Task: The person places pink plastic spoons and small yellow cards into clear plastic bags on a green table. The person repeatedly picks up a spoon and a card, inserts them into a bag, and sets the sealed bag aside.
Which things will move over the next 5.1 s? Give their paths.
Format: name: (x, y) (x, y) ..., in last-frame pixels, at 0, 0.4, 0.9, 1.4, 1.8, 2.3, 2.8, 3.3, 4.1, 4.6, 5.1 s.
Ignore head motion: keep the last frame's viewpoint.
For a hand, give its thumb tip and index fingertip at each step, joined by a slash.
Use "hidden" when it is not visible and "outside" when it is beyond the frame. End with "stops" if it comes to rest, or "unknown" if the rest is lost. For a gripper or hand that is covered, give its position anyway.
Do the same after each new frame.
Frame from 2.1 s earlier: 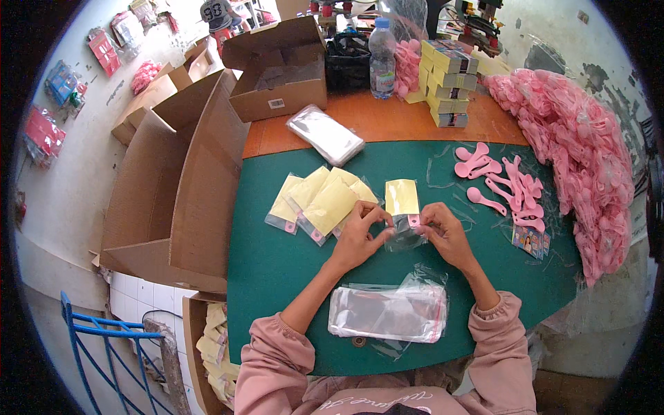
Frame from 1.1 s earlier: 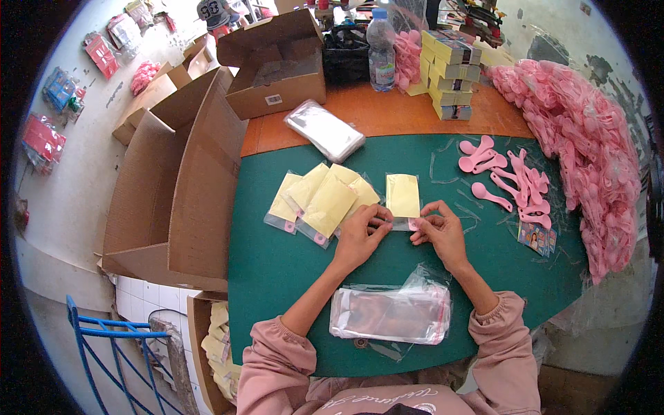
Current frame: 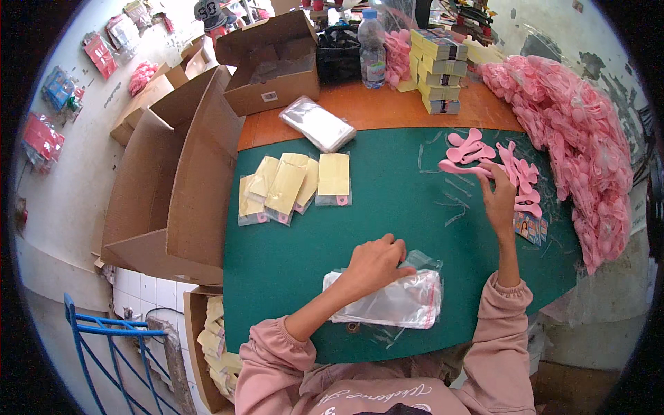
pink plastic spoon: (463, 169) (441, 193) (426, 205) (411, 224) (390, 236) (360, 220) (361, 223) (362, 230) (376, 235) (389, 239) (395, 224)
clear plastic bag: (399, 282) (397, 265) (389, 249) (392, 239) (393, 232) (381, 204) (383, 208) (384, 219) (397, 233) (397, 236) (406, 216)
picture card with yellow back: (530, 228) (530, 228) (530, 228) (530, 228) (530, 228) (530, 228) (526, 228) (454, 165) (426, 215) (405, 230) (399, 209)
left hand: (409, 267)/(397, 257) (400, 256)/(390, 245) (395, 236)/(389, 211) (399, 225)/(398, 210) (394, 208)/(409, 220) (362, 171)/(389, 183) (371, 177)/(392, 190) (383, 194)/(399, 205) (396, 210)/(400, 217) (403, 219)/(409, 193) (380, 236)/(395, 199)
right hand: (479, 175)/(480, 167) (460, 178)/(461, 173) (446, 189)/(456, 177) (424, 205)/(439, 192) (427, 217)/(420, 201) (517, 163)/(518, 153) (533, 229)/(542, 225) (479, 172)/(477, 161) (442, 206)/(445, 201) (417, 226)/(417, 212) (422, 215)/(428, 209)

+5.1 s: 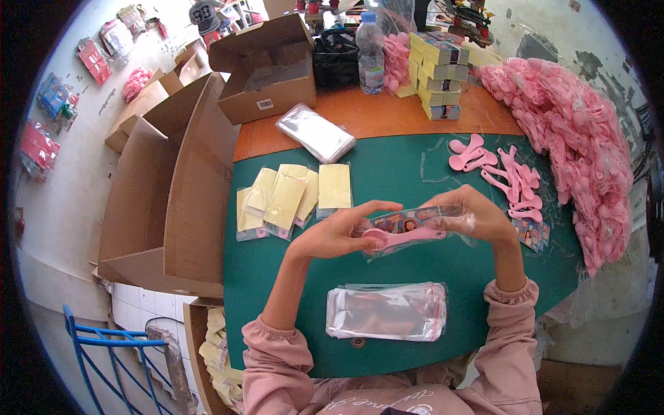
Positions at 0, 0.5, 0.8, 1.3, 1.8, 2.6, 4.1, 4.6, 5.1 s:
pink plastic spoon: (400, 239) (409, 220) (411, 201) (407, 207) (405, 212) (406, 199) hidden hidden hidden
clear plastic bag: (411, 229) (412, 212) (401, 192) (402, 188) (395, 194) (396, 195) (326, 182) (313, 190) (313, 190)
picture card with yellow back: (405, 224) (405, 207) (402, 175) (402, 178) (394, 188) (392, 179) (328, 178) (314, 186) (314, 186)
pink plastic spoon: hidden hidden hidden hidden hidden hidden hidden (476, 138) (461, 195)
clear plastic bag: hidden hidden hidden hidden hidden hidden hidden (391, 304) (383, 265)
left hand: (384, 250)/(399, 211) (383, 224)/(383, 187) (379, 209)/(374, 195) (382, 216)/(381, 200) (380, 218)/(385, 213) (382, 215)/(385, 212) (314, 200)/(317, 176) (404, 299)/(408, 281) (398, 250)/(396, 248)
right hand: (428, 229)/(434, 222) (435, 210)/(433, 205) (415, 218)/(410, 196) (392, 232)/(394, 224) (448, 213)/(452, 209) (411, 209)/(411, 200) (468, 155)/(462, 145) (482, 145)/(479, 137) (476, 171)/(473, 160)

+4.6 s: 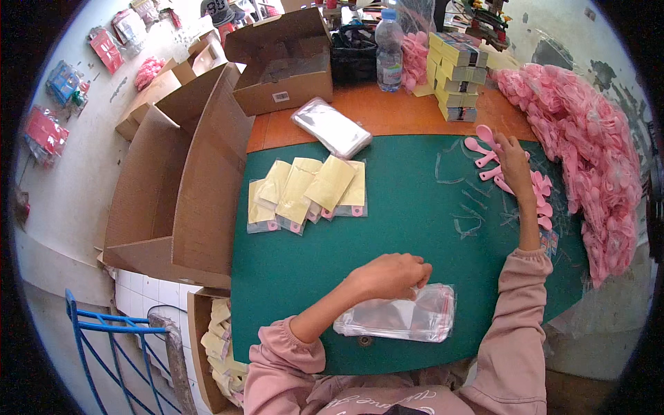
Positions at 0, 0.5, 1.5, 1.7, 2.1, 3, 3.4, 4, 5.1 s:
pink plastic spoon: (491, 141) (475, 198) (425, 207) (405, 231) (386, 238) (394, 244) (390, 250) (394, 264) (415, 218)
clear plastic bag: (399, 304) (394, 264) (414, 235) (406, 232) (401, 218) (409, 227) (410, 239) (407, 256) (405, 208)
picture card with yellow back: (548, 243) (548, 243) (548, 243) (548, 243) (548, 243) (465, 184) (439, 224) (420, 249) (398, 192)
left hand: (412, 299)/(418, 281) (410, 250)/(408, 248) (409, 210)/(418, 214) (410, 202)/(421, 212) (399, 191)/(410, 193) (412, 207)/(423, 213) (416, 216)/(417, 221) (427, 237)/(426, 205) (392, 206)/(383, 189)
right hand: (497, 149)/(494, 140) (491, 175)/(489, 163) (444, 181)/(453, 172) (438, 206)/(432, 195) (534, 217)/(537, 208) (495, 174)/(499, 166) (463, 203)/(468, 196) (434, 243)/(435, 229) (418, 225)/(410, 201)

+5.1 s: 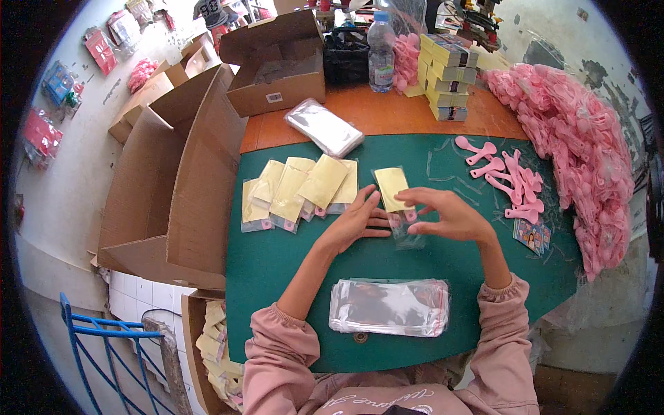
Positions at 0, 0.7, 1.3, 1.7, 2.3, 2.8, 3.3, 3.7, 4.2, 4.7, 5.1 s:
pink plastic spoon: (410, 215) (409, 206) (409, 200) (407, 199) (403, 197) (400, 195) (401, 200) (400, 210) (401, 214) (401, 214) hidden
clear plastic bag: (399, 205) (395, 186) (396, 186) (395, 191) (396, 191) (391, 187) (391, 189) (389, 189) (388, 193) (388, 194) (342, 182)
picture card with yellow back: (393, 189) (395, 173) (396, 175) (395, 180) (395, 175) (390, 172) (390, 177) (388, 183) (387, 187) (388, 186) (343, 176)
left hand: (387, 203)/(377, 188) (382, 224)/(378, 199) (383, 219)/(374, 197) (383, 222)/(371, 191) (385, 213)/(379, 195) (377, 202)/(373, 186) (375, 210)/(375, 202) (380, 215)/(376, 212) (378, 214)/(370, 213) (378, 217)/(377, 200) (321, 197)/(327, 176)
right hand: (413, 221)/(405, 198) (401, 226)/(396, 209) (392, 237)/(393, 228) (402, 237)/(407, 230) (412, 217)/(410, 195) (407, 207)/(408, 195) (411, 209)/(412, 200) (406, 210)/(407, 212) (407, 209)/(412, 207) (408, 210)/(405, 197) (469, 206)/(463, 193)

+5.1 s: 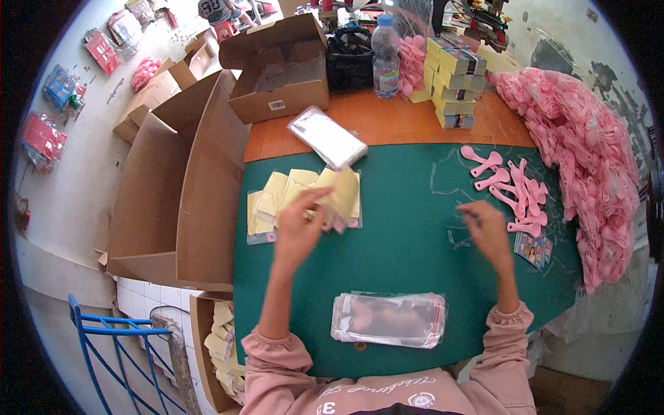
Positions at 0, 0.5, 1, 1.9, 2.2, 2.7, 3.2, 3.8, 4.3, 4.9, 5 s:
clear plastic bag: (341, 197) (336, 216) stops
picture card with yellow back: (342, 193) (338, 213) stops
pink plastic spoon: (525, 228) (516, 228) (524, 238) (455, 296) (455, 271) (449, 275) (438, 279) (431, 267) (424, 250) (434, 234) (435, 231)
clear plastic bag: hidden (396, 315) (394, 314) (391, 293) (395, 293) (393, 292) (392, 296) (386, 292) (389, 271) (394, 260) (394, 259)
left hand: (321, 212)/(327, 191) (404, 303)/(403, 286) (399, 300)/(396, 293) (397, 287)/(399, 266) (407, 279)/(408, 260) (408, 276)/(409, 260) (413, 278)/(417, 263) (405, 270)/(409, 256) (402, 254)/(404, 242) (392, 246)/(396, 254) (394, 249)/(397, 254)
right hand: (469, 218)/(464, 206) (512, 229)/(510, 215) (529, 227)/(531, 220) (475, 273)/(480, 271) (486, 252)/(495, 246) (480, 255)/(489, 251) (468, 259)/(479, 245) (481, 273)/(479, 264) (453, 228)/(446, 224) (463, 216)/(460, 213) (466, 214)/(464, 210)

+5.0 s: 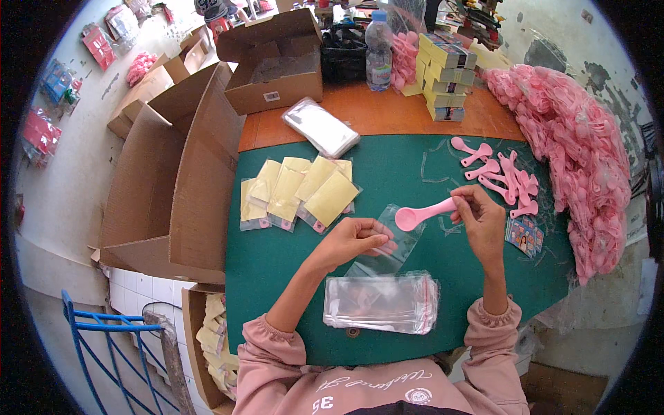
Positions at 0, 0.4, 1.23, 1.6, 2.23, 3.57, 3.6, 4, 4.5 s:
pink plastic spoon: (425, 213) (419, 225) (405, 240) (389, 238) (362, 238) (370, 241) (370, 241) (379, 248) (386, 250)
clear plastic bag: (386, 244) (380, 245) (395, 245) (392, 233) (382, 216) (386, 222) (388, 223) (396, 242) (404, 233)
picture card with yellow back: (524, 236) (524, 236) (524, 236) (524, 236) (525, 234) (440, 187) (440, 190) (415, 232) (407, 227)
left hand: (386, 234)/(389, 240) (388, 241)/(390, 236) (401, 237)/(410, 228) (394, 213)/(404, 223) (375, 199)/(386, 207) (387, 205)/(396, 217) (387, 205)/(397, 216) (400, 221)/(401, 222) (401, 218)/(402, 198)
right hand: (456, 198)/(453, 196) (449, 204)/(446, 200) (428, 210)/(435, 208) (433, 245)/(414, 220) (530, 240)/(539, 236) (459, 183)/(456, 178) (459, 184)/(457, 179) (425, 221)/(431, 211) (416, 236)/(418, 219)

